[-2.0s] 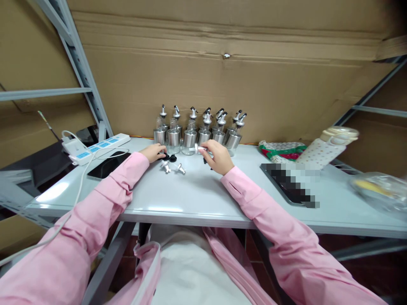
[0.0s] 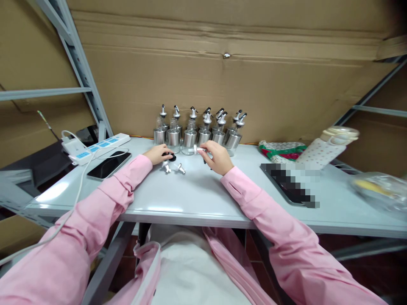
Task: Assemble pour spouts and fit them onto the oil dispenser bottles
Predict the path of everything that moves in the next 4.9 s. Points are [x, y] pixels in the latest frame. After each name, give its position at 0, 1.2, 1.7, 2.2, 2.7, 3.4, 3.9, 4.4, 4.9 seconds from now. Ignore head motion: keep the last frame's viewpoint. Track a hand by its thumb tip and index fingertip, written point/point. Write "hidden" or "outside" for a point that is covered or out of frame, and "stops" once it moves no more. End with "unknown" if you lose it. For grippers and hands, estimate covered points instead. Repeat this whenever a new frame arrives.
silver pour spout: [199, 150] [186, 166] [186, 167] [186, 165] [187, 167] [180, 166] [176, 165] hidden hidden
glass and steel oil bottle: [204, 138] [204, 138] [204, 138] [204, 138] [204, 138] [204, 138] [204, 138] [203, 138] [204, 155]
left hand: [171, 156]/[173, 154] [185, 174]/[189, 160] [184, 172]/[187, 165] [183, 171]/[187, 160] [185, 172]/[186, 167] [183, 166]/[184, 161] [174, 147]/[175, 140] [185, 161]/[189, 148] [197, 174]/[190, 146]
right hand: [199, 152]/[199, 151] [189, 170]/[183, 166] [187, 173]/[184, 168] [188, 173]/[191, 173] [189, 172]/[187, 173] [186, 159]/[183, 151] [197, 138]/[197, 129] [205, 117]/[207, 115] [213, 128]/[208, 123]

